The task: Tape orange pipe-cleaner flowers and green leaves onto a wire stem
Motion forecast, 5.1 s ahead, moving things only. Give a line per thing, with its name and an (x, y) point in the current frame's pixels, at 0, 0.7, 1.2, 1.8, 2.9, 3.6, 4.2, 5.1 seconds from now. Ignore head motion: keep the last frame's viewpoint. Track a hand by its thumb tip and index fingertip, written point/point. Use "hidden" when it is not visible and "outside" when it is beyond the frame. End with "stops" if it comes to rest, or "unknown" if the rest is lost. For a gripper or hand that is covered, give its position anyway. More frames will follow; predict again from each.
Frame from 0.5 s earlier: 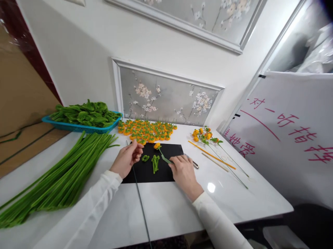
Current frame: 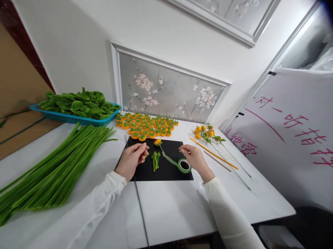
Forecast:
long green wire stem: (137, 192) (137, 192) hidden hidden (146, 187) (149, 186) (144, 186) (145, 185)
right hand: (183, 149)/(179, 149) (163, 147)/(163, 149) (169, 147)/(167, 150) (157, 156)/(158, 159) (163, 145)/(164, 146) (159, 150)/(163, 153) (163, 155)/(164, 158) (173, 153)/(172, 151)

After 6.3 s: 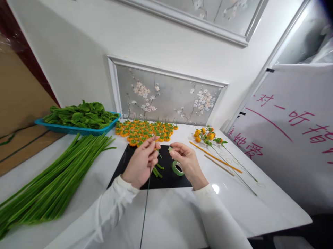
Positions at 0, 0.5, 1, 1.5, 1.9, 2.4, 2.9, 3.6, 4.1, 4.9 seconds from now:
long green wire stem: (148, 190) (156, 194) (154, 186) (154, 183) (155, 182) (155, 181) (155, 182) (155, 183) (157, 183) (157, 181)
green floral tape roll: (178, 168) (180, 167) (180, 163) (181, 159) (179, 158) (177, 158) stops
left hand: (158, 141)/(160, 138) (168, 149)/(168, 151) (163, 144)/(165, 152) (165, 142)/(165, 149) (165, 142)/(164, 149) (165, 143)/(165, 150) (169, 144)/(167, 146) (168, 145)/(167, 149) (169, 145)/(169, 152) (170, 145)/(166, 153)
right hand: (170, 153)/(171, 146) (169, 146)/(169, 148) (164, 145)/(166, 147) (164, 140)/(166, 144) (164, 140)/(164, 142) (165, 141)/(164, 143) (168, 141)/(169, 145) (167, 141)/(168, 145) (168, 141)/(169, 144) (166, 143)/(167, 147)

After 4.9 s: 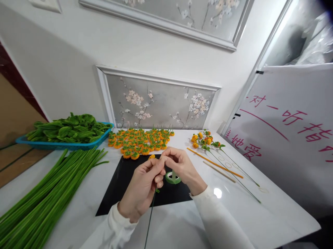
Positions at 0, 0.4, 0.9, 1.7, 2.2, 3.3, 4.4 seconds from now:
long green wire stem: (153, 205) (152, 207) (150, 210) (152, 210) (153, 212) (152, 211) (154, 213)
left hand: (166, 160)/(162, 169) (165, 160)/(165, 172) (167, 164)/(168, 175) (167, 166)/(169, 178) (167, 170)/(168, 176) (169, 170)/(168, 177) (166, 172)/(168, 185)
right hand: (161, 158)/(163, 161) (163, 159)/(163, 161) (163, 159)/(164, 160) (164, 159)/(164, 162) (165, 161)/(165, 165) (167, 159)/(166, 163) (167, 162)/(165, 163)

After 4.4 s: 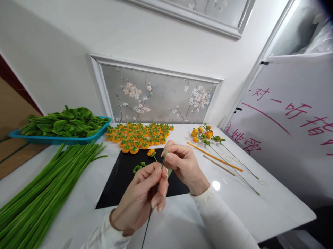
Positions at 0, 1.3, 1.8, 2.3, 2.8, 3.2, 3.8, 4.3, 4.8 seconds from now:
left hand: (165, 166)/(166, 178) (164, 165)/(166, 177) (168, 165)/(165, 173) (166, 169)/(166, 182) (166, 165)/(164, 173) (162, 163)/(163, 175) (168, 168)/(166, 174) (165, 168)/(166, 181) (161, 163)/(163, 173)
right hand: (166, 156)/(164, 157) (165, 156)/(165, 159) (166, 152)/(168, 155) (169, 156)/(163, 157) (165, 154)/(166, 157) (162, 154)/(161, 158) (165, 153)/(166, 157) (164, 154)/(160, 157) (163, 152)/(158, 153)

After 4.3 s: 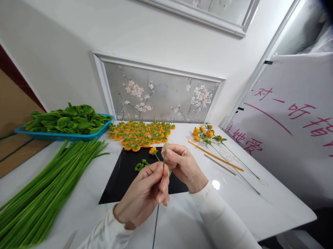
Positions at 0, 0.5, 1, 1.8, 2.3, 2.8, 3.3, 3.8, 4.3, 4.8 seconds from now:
long green wire stem: (159, 203) (151, 199) (154, 199) (157, 198) (151, 198) (145, 190) (133, 195) (135, 201) (137, 201) (137, 194)
green floral tape roll: hidden hidden hidden hidden (161, 179) (156, 176) (157, 176) (168, 173) (161, 171) (161, 171)
left hand: (167, 165)/(168, 178) (164, 160)/(165, 170) (164, 160)/(168, 172) (163, 159)/(166, 169) (159, 158)/(155, 156) (153, 155)/(149, 154) (141, 154)/(140, 160) (141, 157)/(142, 162) (144, 158)/(142, 164) (144, 159)/(144, 165)
right hand: (167, 152)/(163, 155) (165, 149)/(160, 150) (165, 151)/(165, 154) (162, 154)/(164, 157) (158, 156)/(157, 160) (151, 158)/(150, 159) (165, 159)/(163, 159) (177, 168)/(175, 169) (165, 157)/(162, 160) (150, 159)/(148, 159)

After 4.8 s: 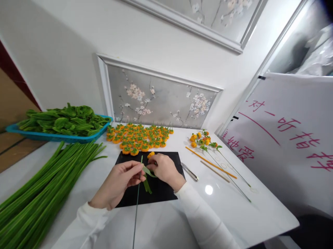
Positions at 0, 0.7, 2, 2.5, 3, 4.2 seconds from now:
long green wire stem: (138, 201) (144, 203) (140, 206) (140, 200) (140, 201) (143, 200)
single green pipe-cleaner leaf sprig: hidden hidden hidden hidden (164, 150) (149, 164)
left hand: (146, 165)/(145, 171) (152, 171)/(150, 165) (150, 167)/(147, 174) (148, 166)/(147, 170) (150, 167)/(150, 171) (150, 168)/(156, 165)
right hand: (150, 165)/(148, 164) (147, 166)/(148, 169) (149, 168)/(145, 167) (153, 169)/(152, 173) (165, 159)/(165, 164) (150, 176)/(152, 183)

